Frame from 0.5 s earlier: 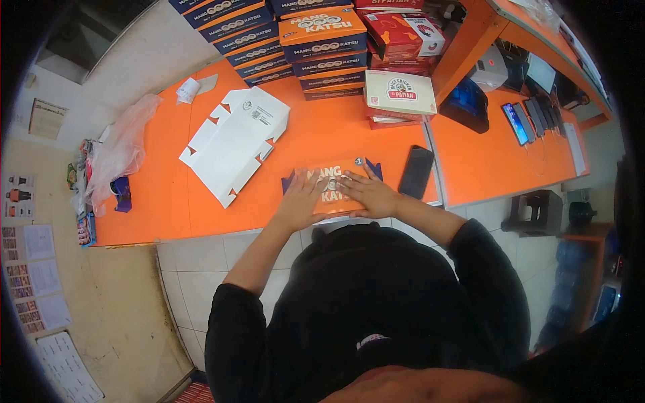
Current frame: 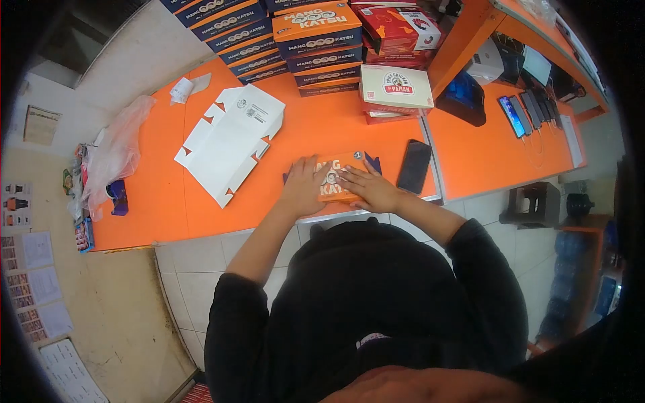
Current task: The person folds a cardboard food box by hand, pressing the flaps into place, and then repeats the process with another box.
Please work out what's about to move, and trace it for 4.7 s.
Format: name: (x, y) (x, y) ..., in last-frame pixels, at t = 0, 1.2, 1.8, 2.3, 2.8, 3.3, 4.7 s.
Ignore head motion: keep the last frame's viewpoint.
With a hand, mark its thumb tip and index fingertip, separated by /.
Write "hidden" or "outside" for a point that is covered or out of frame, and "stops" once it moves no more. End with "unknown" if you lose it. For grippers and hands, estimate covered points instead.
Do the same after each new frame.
orange and navy Mang Katsu box: (332, 178) (332, 191) (319, 200) (277, 200) (269, 156) (266, 154) (330, 192)
left hand: (326, 202)/(329, 162) (343, 219)/(311, 169) (328, 240)/(297, 165) (241, 250)/(221, 145) (246, 181)/(303, 155) (292, 193)/(288, 159) (322, 221)/(336, 201)
right hand: (354, 204)/(338, 181) (354, 195)/(329, 171) (340, 221)/(311, 178) (330, 252)/(290, 200) (321, 205)/(294, 181) (332, 200)/(305, 154) (354, 212)/(330, 184)

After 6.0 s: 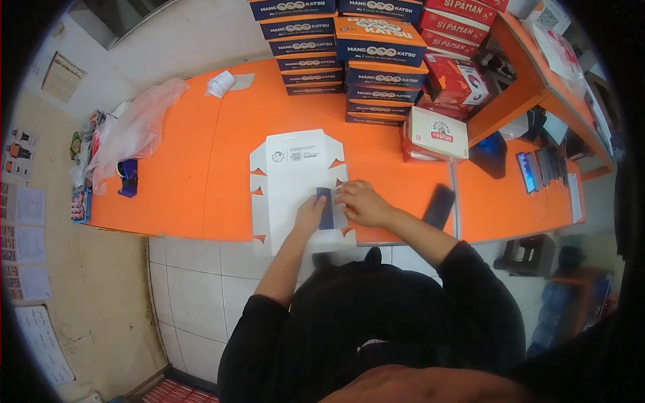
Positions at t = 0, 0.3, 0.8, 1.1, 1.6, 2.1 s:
left hand: (324, 197)/(322, 203) (285, 186)/(292, 185) (318, 205)/(307, 185) (360, 218)/(340, 185) (394, 269)/(395, 236) (391, 228)/(376, 194)
right hand: (346, 211)/(337, 203) (348, 225)/(337, 215) (357, 218)/(360, 206) (370, 227)/(373, 215) (390, 240)/(393, 232) (401, 222)/(403, 211)

